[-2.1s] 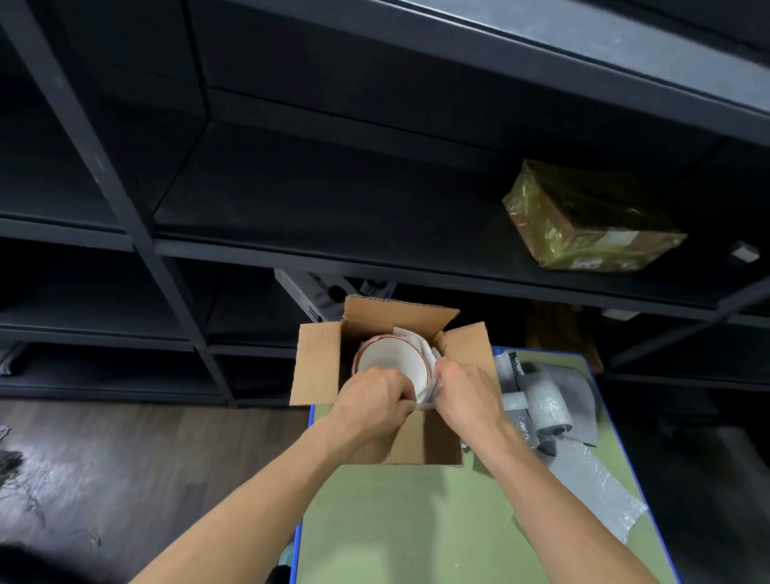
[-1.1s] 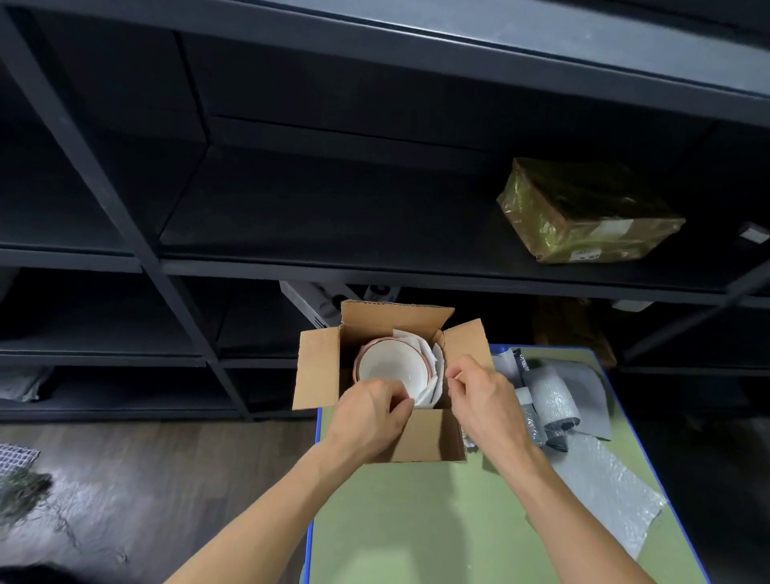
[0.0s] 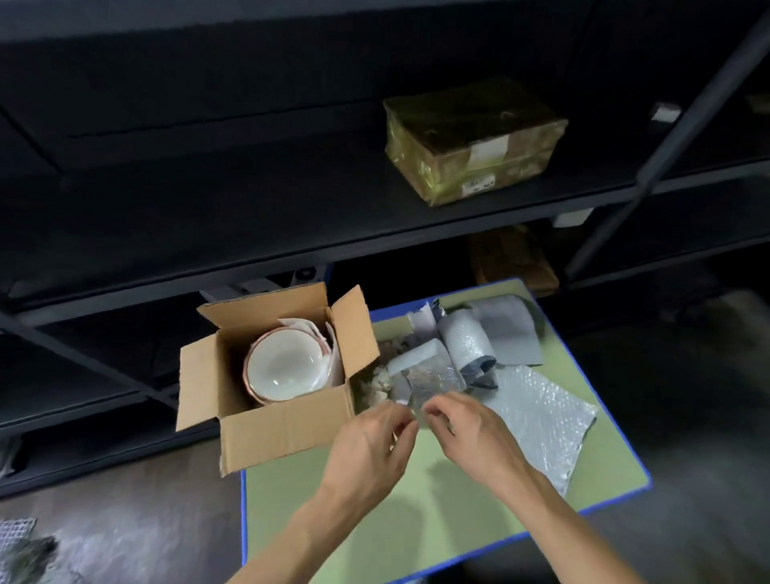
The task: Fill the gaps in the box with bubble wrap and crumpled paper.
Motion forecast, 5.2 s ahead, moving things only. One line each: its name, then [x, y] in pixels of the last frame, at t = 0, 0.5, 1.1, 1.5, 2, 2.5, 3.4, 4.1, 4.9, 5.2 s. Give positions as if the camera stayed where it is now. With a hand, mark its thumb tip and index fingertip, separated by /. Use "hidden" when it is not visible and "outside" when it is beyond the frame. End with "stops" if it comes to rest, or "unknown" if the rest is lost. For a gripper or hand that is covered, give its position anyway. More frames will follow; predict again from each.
white bubble mailer with label: [547, 418] [547, 418] [542, 421] [544, 427] [558, 395] [562, 374] [449, 349] [301, 337] [224, 332] [217, 345]
white bubble wrap sheet: hidden hidden hidden [541, 499] [534, 463] [517, 444] [479, 435] stops
long bubble wrap sheet: hidden hidden hidden hidden [490, 404] [555, 467] [566, 460] hidden hidden hidden
left hand: [413, 423]/[405, 437] [499, 426]/[491, 410] [500, 423]/[499, 418] [516, 435]/[514, 440] [509, 456]/[495, 414] [473, 434]/[482, 431] [413, 362]/[412, 374] [246, 387]/[240, 364] [193, 392]/[175, 398] [207, 396]/[192, 393]
right hand: [431, 412]/[426, 414] [552, 453]/[553, 433] [568, 462]/[580, 444] [577, 466]/[573, 458] [595, 459]/[576, 437] [601, 436]/[580, 418] [490, 348]/[485, 351] [328, 276]/[295, 289] [218, 282]/[209, 296] [206, 295]/[182, 313]

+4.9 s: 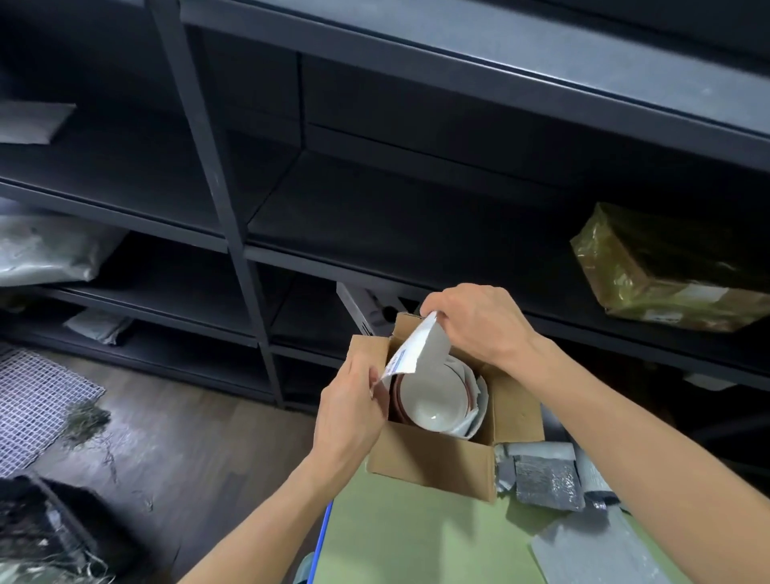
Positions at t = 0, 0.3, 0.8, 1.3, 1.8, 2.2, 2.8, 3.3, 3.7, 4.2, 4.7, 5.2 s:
white bubble mailer with label: [417, 347] [405, 355] [407, 350] [404, 347] [401, 351] [406, 344] [418, 344] [411, 348] [409, 347] [401, 356] [398, 360] [407, 359]
left hand: [375, 386]/[369, 386] [383, 395]/[378, 388] [377, 377]/[374, 383] [378, 386]/[379, 373] [385, 391]/[383, 379] [373, 368]/[381, 359] [398, 374]/[399, 369] [393, 390]/[396, 375] [398, 383]/[397, 372] [385, 383]/[387, 388] [393, 371]/[386, 377] [397, 358]/[390, 364]
right hand: [443, 307]/[424, 312] [428, 312]/[399, 316] [439, 320]/[427, 318] [432, 320]/[417, 324] [426, 333]/[409, 332] [447, 325]/[435, 323] [459, 337]/[443, 330] [444, 340]/[429, 340] [443, 340]/[430, 337] [434, 346]/[412, 344] [429, 359]/[419, 358] [451, 373]/[441, 363]

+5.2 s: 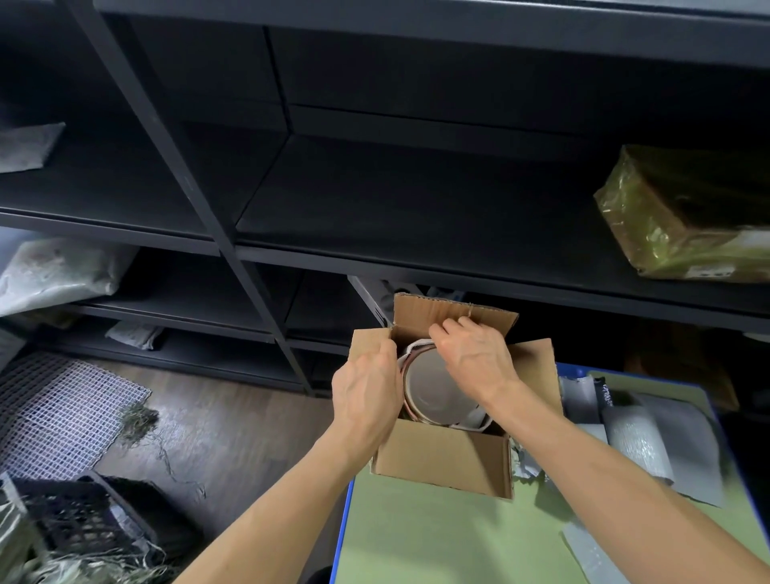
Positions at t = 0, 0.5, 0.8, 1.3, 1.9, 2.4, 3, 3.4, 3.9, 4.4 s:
white bubble mailer with label: [413, 348] [421, 345] [429, 343] stops
white bubble wrap sheet: [590, 555] [590, 555] [590, 555] [590, 555] outside outside outside [614, 443] [417, 353] [407, 345]
left hand: [395, 352]/[390, 358] [406, 376]/[392, 390] [423, 394]/[414, 411] [594, 528]/[574, 532] [609, 557]/[591, 509] [610, 555]/[594, 521] [638, 494]/[631, 500] [493, 419]/[493, 425] [404, 386]/[394, 352] [399, 389]/[397, 348]
right hand: [460, 359]/[447, 351] [459, 350]/[457, 346] [508, 372]/[508, 377] [622, 507]/[623, 516] outside/[725, 561] outside [728, 527]/outside [590, 382]/[571, 377] [442, 303]/[412, 306] [433, 317]/[398, 321]

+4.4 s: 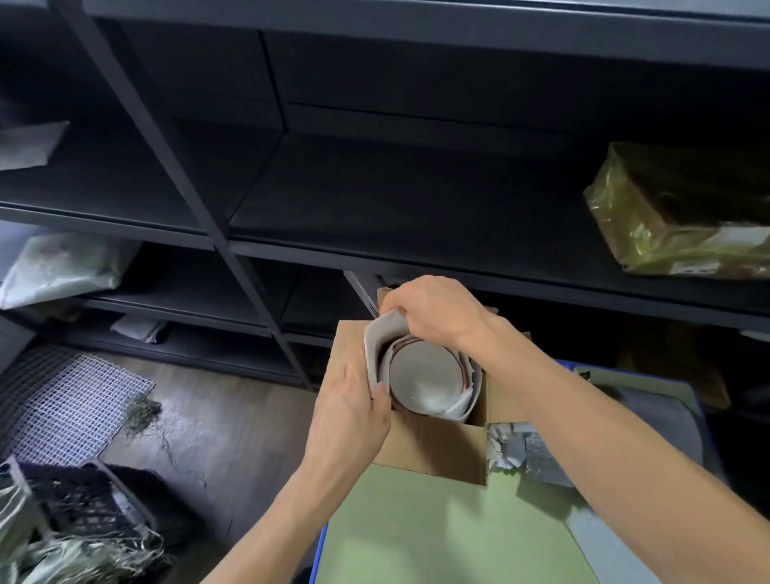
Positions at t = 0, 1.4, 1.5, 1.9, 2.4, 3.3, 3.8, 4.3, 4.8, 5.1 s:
white bubble wrap sheet: [380, 334] [383, 381] [382, 385] [391, 392] [391, 393] [383, 389] [375, 366] stops
curled white and silver bubble wrap: [618, 440] [618, 440] [618, 440] [618, 440] [618, 440] [618, 440] [618, 440] [618, 440] [615, 427] [637, 425]
left hand: [376, 377]/[375, 338] [384, 340]/[377, 341] [381, 344]/[377, 347] [384, 347]/[376, 363] [382, 355]/[375, 369] [364, 383]/[368, 369] [415, 416]/[413, 425] [555, 510]/[557, 499] [574, 504]/[574, 488] [576, 481]/[572, 462]
right hand: [414, 309]/[381, 313] [410, 402]/[397, 395] [413, 399]/[400, 390] [432, 397]/[419, 398] [433, 398]/[415, 397] [432, 424]/[427, 420] [447, 442]/[444, 440] [596, 497]/[589, 499] [601, 446]/[652, 420] [656, 458]/[670, 418]

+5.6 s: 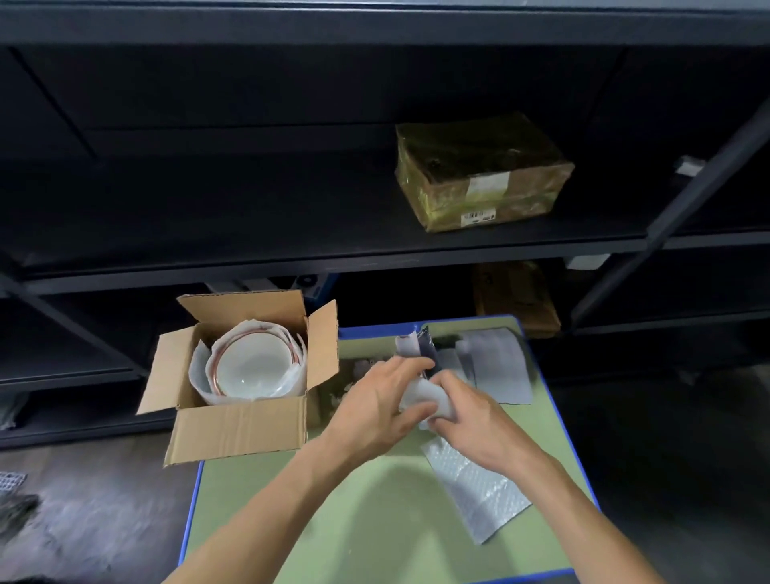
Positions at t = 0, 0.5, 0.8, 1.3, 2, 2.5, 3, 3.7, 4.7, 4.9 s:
curled white and silver bubble wrap: [425, 399] [403, 416] [387, 416] [367, 395] [288, 392] [227, 397] [305, 357] [300, 326] [295, 326] [292, 325]
left hand: [434, 405]/[431, 362] [402, 424]/[402, 392] [374, 390]/[380, 390] [359, 409]/[356, 375] [283, 396]/[275, 396] [207, 397]/[206, 390] [238, 349]/[255, 344] [279, 349]/[295, 354] [279, 355]/[293, 354] [280, 355]/[292, 349]
right hand: [432, 417]/[432, 398] [410, 415]/[400, 406] [392, 431]/[385, 392] [378, 404]/[368, 395] [288, 392]/[282, 383] [217, 410]/[217, 386] [303, 358]/[302, 344] [303, 322]/[298, 310] [301, 335]/[294, 327] [300, 339]/[289, 322]

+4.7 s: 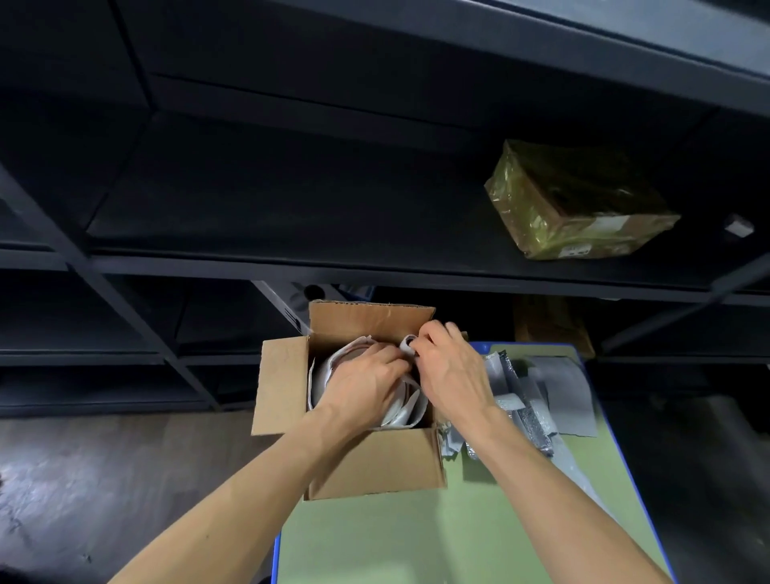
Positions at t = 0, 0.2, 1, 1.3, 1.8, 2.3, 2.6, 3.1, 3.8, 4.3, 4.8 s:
silver foil bubble wrap strip: [526, 424] [526, 424] [526, 424] [526, 424] [508, 431] [543, 453] [581, 497] [602, 520] [595, 519] [599, 496] [585, 484]
left hand: [399, 379]/[407, 376] [400, 379]/[406, 370] [398, 384]/[404, 376] [409, 395]/[416, 387] [497, 464]/[498, 462] [527, 451]/[517, 417] [575, 436]/[548, 416] [568, 468]/[573, 454] [559, 485]/[570, 478] [565, 473]/[565, 458] [565, 471]/[552, 452]
right hand: [422, 359]/[415, 350] [425, 364]/[412, 344] [426, 382]/[411, 372] [461, 410]/[442, 398] [531, 443]/[519, 408] [543, 412]/[527, 399] [567, 436]/[551, 428] [585, 483]/[571, 455] [581, 489]/[589, 476] [589, 472]/[577, 447] [572, 471]/[565, 452]

